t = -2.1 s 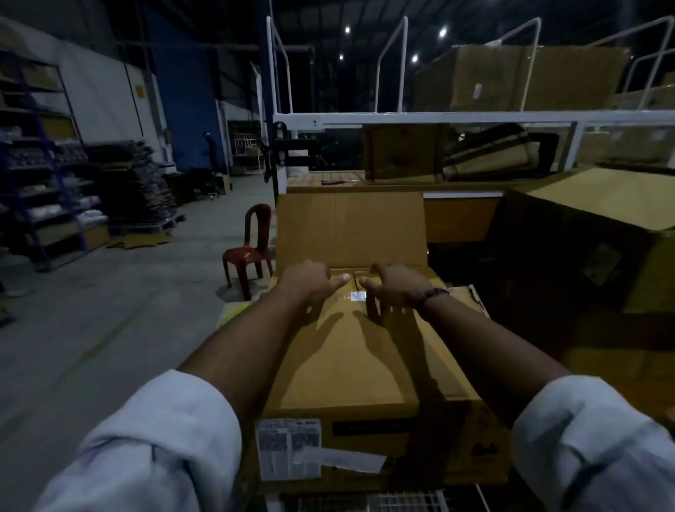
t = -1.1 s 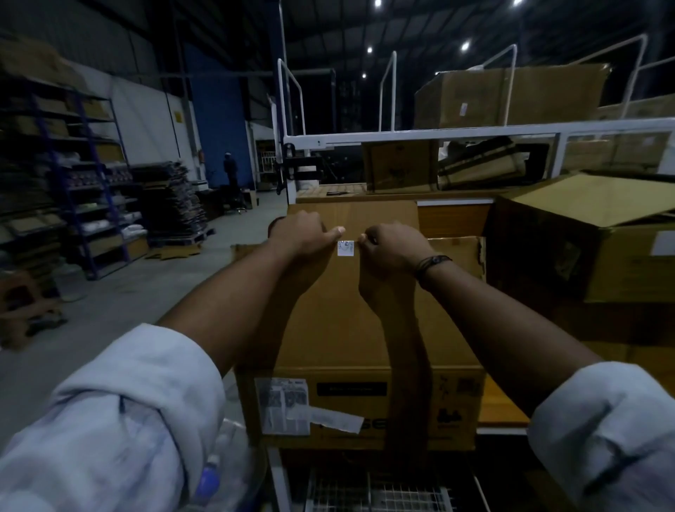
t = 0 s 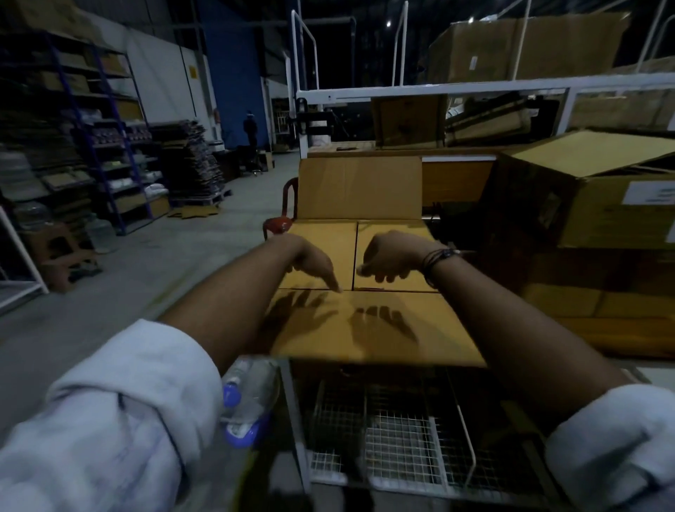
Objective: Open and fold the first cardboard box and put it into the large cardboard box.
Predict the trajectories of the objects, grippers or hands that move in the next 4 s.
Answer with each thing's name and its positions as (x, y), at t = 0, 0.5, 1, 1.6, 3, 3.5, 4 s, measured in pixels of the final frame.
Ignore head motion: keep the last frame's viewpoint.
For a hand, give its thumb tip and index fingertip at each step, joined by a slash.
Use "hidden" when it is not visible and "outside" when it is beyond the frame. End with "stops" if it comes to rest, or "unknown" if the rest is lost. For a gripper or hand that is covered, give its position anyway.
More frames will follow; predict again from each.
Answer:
large brown cardboard box: (359, 280) (356, 284) (353, 278) (344, 272) (341, 276) (345, 276) (347, 276)
left hand: (341, 295)/(324, 274) (340, 326)/(337, 281) (342, 325)/(337, 293) (339, 331)/(335, 298) (312, 300)/(286, 283) (368, 305)/(358, 289) (397, 309)/(381, 291)
right hand: (358, 269)/(370, 275) (363, 323)/(369, 280) (365, 314)/(365, 297) (343, 275)/(343, 273) (313, 278)/(328, 280) (376, 278)/(390, 261) (431, 279)/(453, 274)

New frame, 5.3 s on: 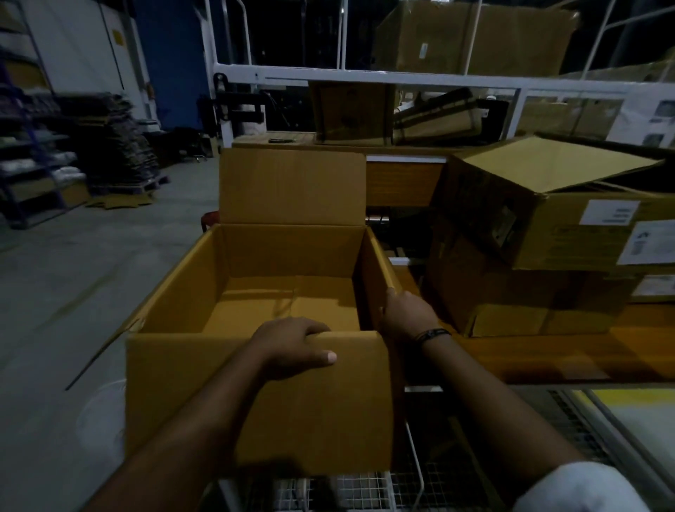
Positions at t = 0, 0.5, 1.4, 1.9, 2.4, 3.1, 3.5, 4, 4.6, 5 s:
large brown cardboard box: (274, 311) (267, 317) (276, 317) (286, 310) (288, 301) (289, 301) (290, 304) (289, 301) (288, 302) (287, 313)
left hand: (338, 353)/(330, 329) (371, 301)/(391, 258) (350, 309)/(353, 311) (292, 326)/(274, 344) (296, 358)/(282, 324) (279, 364)/(257, 334) (246, 379)/(227, 329) (245, 377)/(224, 331) (245, 382)/(218, 334) (265, 339)/(243, 331)
right hand: (386, 308)/(392, 292) (380, 296)/(392, 263) (377, 280)/(378, 277) (295, 344)/(322, 347) (296, 361)/(325, 344) (330, 360)/(356, 335) (340, 373)/(364, 320) (346, 365)/(368, 319) (352, 366)/(372, 322) (348, 358)/(366, 319)

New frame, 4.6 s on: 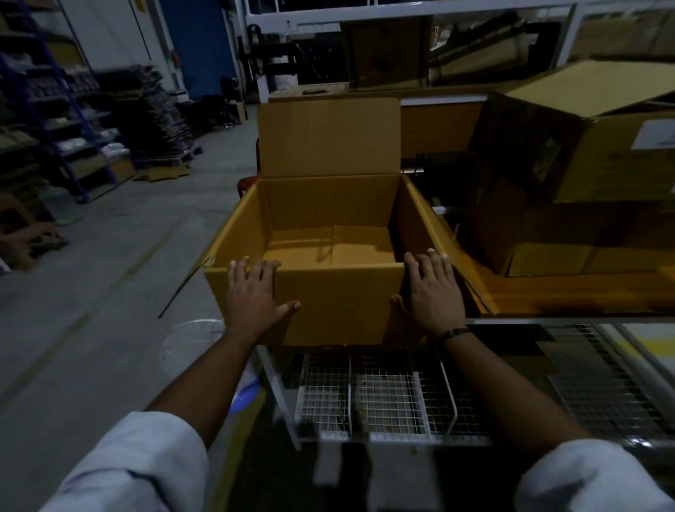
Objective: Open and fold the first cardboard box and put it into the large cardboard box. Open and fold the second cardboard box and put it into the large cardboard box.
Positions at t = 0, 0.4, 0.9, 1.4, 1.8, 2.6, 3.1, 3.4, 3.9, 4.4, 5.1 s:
large brown cardboard box: (329, 250) (329, 260) (340, 229) stops
smaller cardboard box with white labels: (585, 132) (585, 132) (585, 132) (585, 132) (665, 95) outside outside outside (612, 107) (406, 123) (273, 160)
left hand: (301, 306)/(275, 267) (317, 268)/(296, 264) (450, 218)/(437, 207) (571, 194)/(565, 162) (611, 147)/(612, 98) (538, 146)/(543, 105) (546, 166)/(531, 112) (544, 163)/(524, 114) (493, 171)/(479, 117) (365, 181)/(344, 124) (258, 214)/(225, 162)
right hand: (393, 293)/(411, 255) (390, 284)/(405, 251) (476, 219)/(487, 204) (606, 199)/(629, 186) (665, 181)/outside outside outside outside (662, 198)/outside (507, 202)/(604, 145) (382, 217)/(439, 162)

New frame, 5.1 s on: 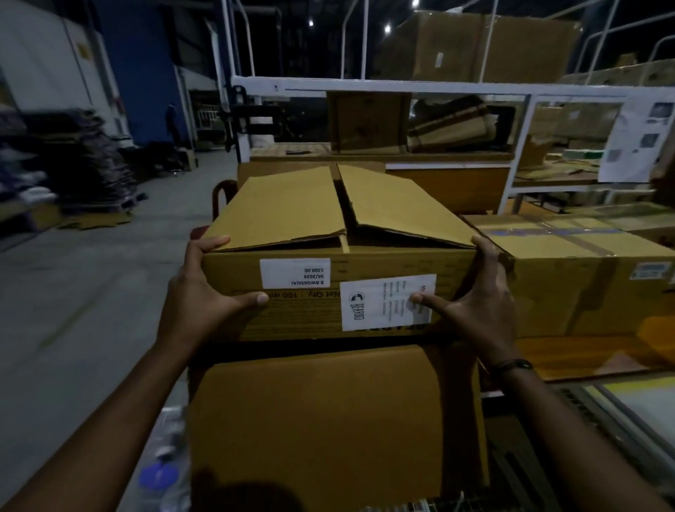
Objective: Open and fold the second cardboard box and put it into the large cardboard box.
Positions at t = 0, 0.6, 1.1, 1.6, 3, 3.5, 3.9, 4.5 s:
smaller cardboard box with white labels: (340, 259) (329, 295) (327, 311) (334, 305) (366, 298) (371, 297) (369, 296) (347, 299)
left hand: (268, 300)/(227, 238) (265, 347)/(225, 290) (293, 343)/(268, 315) (365, 332)/(360, 296) (480, 324)/(459, 297) (480, 325)/(459, 296) (482, 324)/(460, 297) (363, 308)/(346, 289)
right hand: (417, 299)/(474, 238) (399, 335)/(445, 274) (394, 332)/(416, 298) (366, 338)/(362, 315) (473, 313)/(466, 308) (470, 310)/(466, 301) (472, 306)/(469, 298) (368, 292)/(370, 278)

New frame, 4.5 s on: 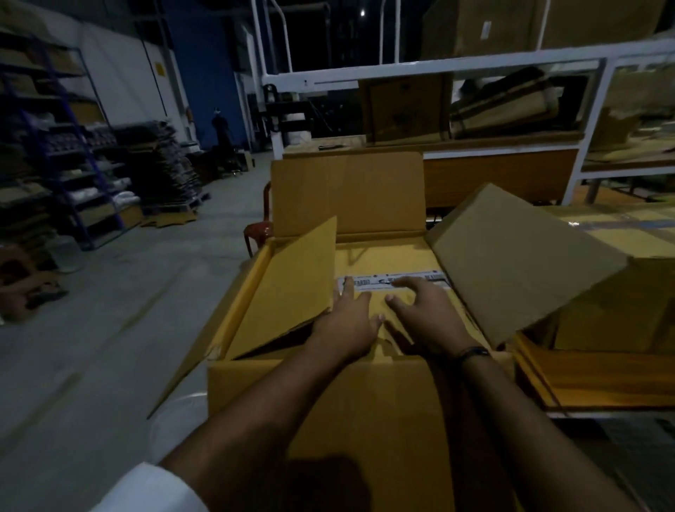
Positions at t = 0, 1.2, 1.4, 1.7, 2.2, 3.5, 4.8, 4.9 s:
smaller cardboard box with white labels: (364, 301) (336, 297) (340, 297) (342, 296) (344, 299) (329, 298) (345, 330) (344, 327)
left hand: (382, 311)/(367, 289) (219, 306)/(216, 293) (221, 303)/(217, 292) (248, 298)/(242, 286) (276, 292)/(270, 275) (287, 229)/(285, 241) (325, 427)/(303, 353) (321, 418)/(302, 354)
right hand: (388, 294)/(392, 279) (252, 307)/(267, 287) (292, 298)/(308, 279) (315, 293)/(340, 283) (319, 293)/(341, 288) (315, 223)/(326, 233) (328, 435)/(357, 351) (330, 435)/(356, 349)

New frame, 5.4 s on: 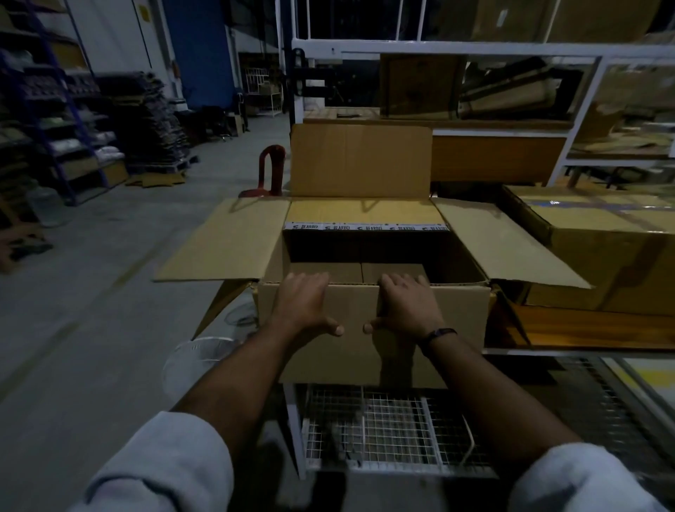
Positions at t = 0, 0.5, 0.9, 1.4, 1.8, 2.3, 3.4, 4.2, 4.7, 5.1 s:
smaller cardboard box with white labels: (368, 264) (369, 265) (369, 264) (366, 264) (364, 267) (361, 269) (364, 240) (363, 240) (364, 239) (362, 246)
left hand: (346, 331)/(324, 294) (342, 321)/(327, 293) (349, 311)/(325, 296) (367, 248)/(352, 273) (360, 250)/(345, 236) (352, 237)/(342, 213) (343, 205)/(341, 178) (346, 208)/(340, 179) (346, 201)/(340, 173) (341, 216)/(334, 186)
right hand: (364, 327)/(379, 290) (371, 318)/(385, 294) (369, 314)/(387, 296) (367, 311)/(385, 295) (367, 302)/(382, 293) (364, 241)/(371, 239) (373, 198)/(375, 182) (381, 195)/(377, 173) (387, 196)/(385, 166) (397, 208)/(401, 176)

